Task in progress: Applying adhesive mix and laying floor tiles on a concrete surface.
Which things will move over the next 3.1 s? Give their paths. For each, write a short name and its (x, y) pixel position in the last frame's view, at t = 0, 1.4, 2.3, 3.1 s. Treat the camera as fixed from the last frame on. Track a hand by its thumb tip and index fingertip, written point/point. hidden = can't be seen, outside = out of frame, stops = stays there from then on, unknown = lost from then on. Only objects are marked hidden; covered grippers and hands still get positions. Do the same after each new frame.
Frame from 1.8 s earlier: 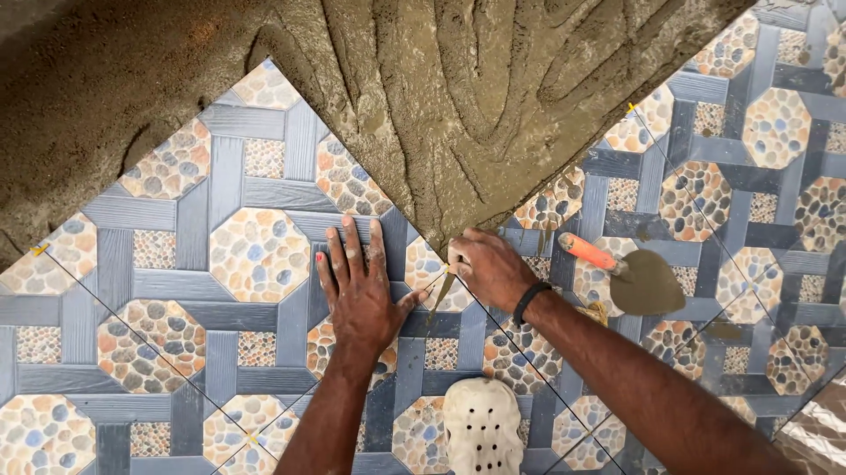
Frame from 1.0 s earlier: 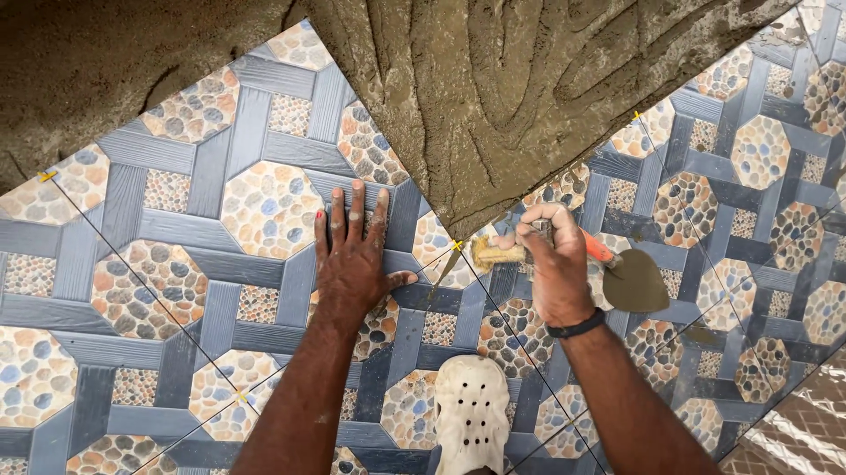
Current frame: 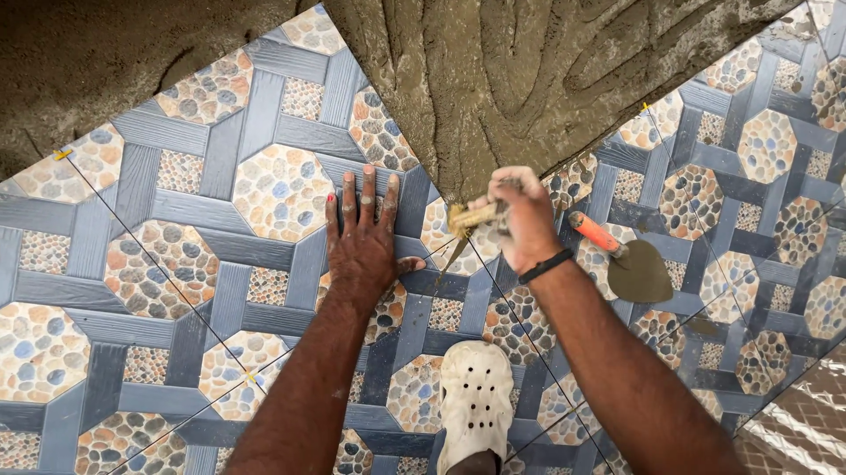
small hammer with frayed wooden handle: (478, 215) (372, 109) (237, 41) (425, 171)
left hand: (425, 268)/(392, 179) (252, 282)/(174, 166) (226, 279)/(158, 173) (233, 264)/(167, 173)
right hand: (493, 190)/(495, 179) (372, 100)/(370, 85) (239, 21)/(231, 8) (429, 151)/(427, 145)

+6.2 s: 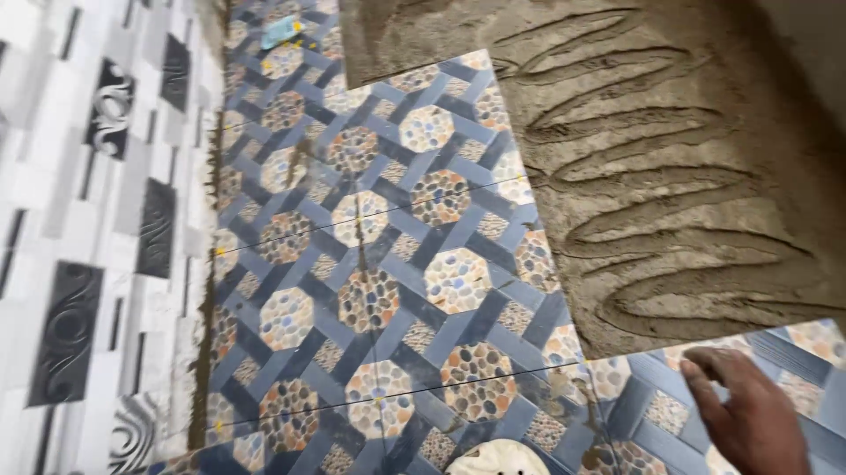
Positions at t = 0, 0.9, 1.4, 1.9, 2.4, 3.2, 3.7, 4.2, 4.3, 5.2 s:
blue pebble-pattern floor tile: hidden hidden hidden (595, 216) (606, 231) (593, 235) (588, 238) (585, 240) (584, 240) (594, 241)
right hand: (687, 374)/(693, 359) (618, 367)/(623, 356) (594, 349)/(581, 350) (685, 303)/(667, 300) (674, 310)/(673, 316) (656, 310)/(657, 323) (640, 318)/(667, 337) (628, 321)/(670, 307) (619, 325)/(665, 305) (605, 319)/(640, 294)

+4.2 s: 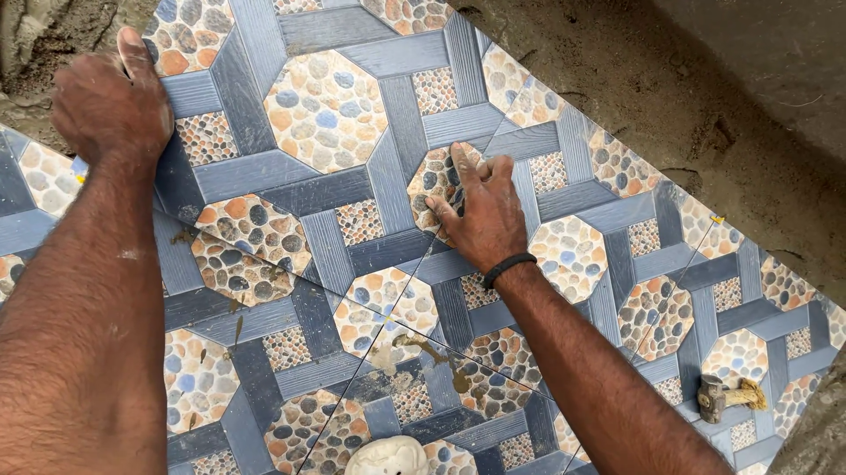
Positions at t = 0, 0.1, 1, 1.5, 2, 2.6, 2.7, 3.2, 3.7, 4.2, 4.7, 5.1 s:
small hammer with frayed wooden handle: (728, 397) (728, 397) (728, 397) (728, 397) (731, 411) (563, 221) (447, 167) (169, 61) (216, 46) (341, 12) (355, 76) (321, 119)
blue pebble-pattern floor tile: (325, 112) (324, 115) (336, 104) (350, 94) (337, 122) stops
left hand: (133, 41)/(119, 95) (134, 38)/(123, 101) (177, 94)/(144, 74) (237, 100)/(181, 84) (252, 240)/(196, 195) (236, 234)/(174, 194) (238, 236)/(173, 196) (225, 239)/(160, 200) (217, 242)/(165, 205) (220, 238)/(176, 204) (224, 238)/(181, 203) (227, 233)/(185, 198)
right hand: (430, 205)/(460, 151) (425, 214)/(454, 155) (407, 219)/(423, 156) (432, 210)/(452, 154) (702, 401)/(756, 385) (598, 192)/(587, 162) (502, 131)/(496, 102) (265, 55)/(262, 48) (283, 45)/(282, 38) (379, 25)/(377, 10) (386, 73)/(381, 63) (365, 125)/(360, 118)

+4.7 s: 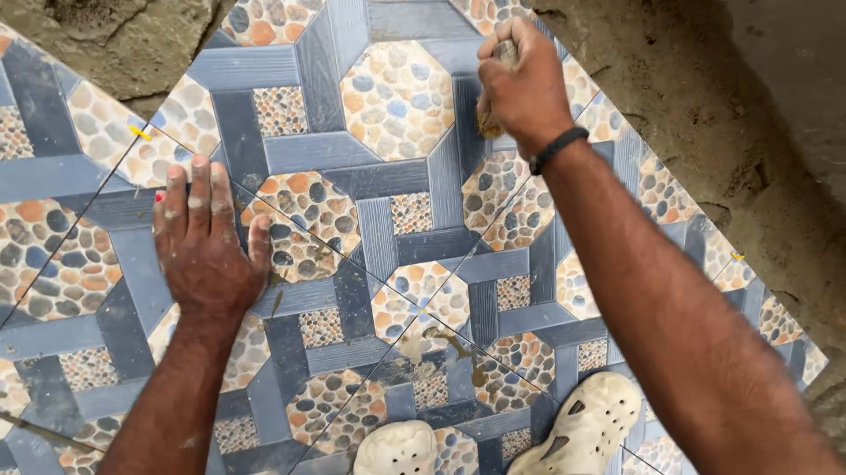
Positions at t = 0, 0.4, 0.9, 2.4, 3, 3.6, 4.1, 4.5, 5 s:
small hammer with frayed wooden handle: (497, 90) (440, 151) (351, 233) (361, 231) (438, 80) outside outside outside outside
left hand: (264, 214)/(218, 167) (268, 209)/(223, 161) (282, 199)/(222, 148) (306, 207)/(204, 135) (308, 232)/(204, 158) (289, 218)/(175, 139) (289, 218)/(178, 140) (289, 213)/(190, 135) (289, 212)/(189, 134)
right hand: (487, 63)/(487, 52) (457, 123)/(456, 116) (385, 203)/(383, 203) (391, 201)/(389, 197) (429, 55)/(428, 42) outside outside outside outside

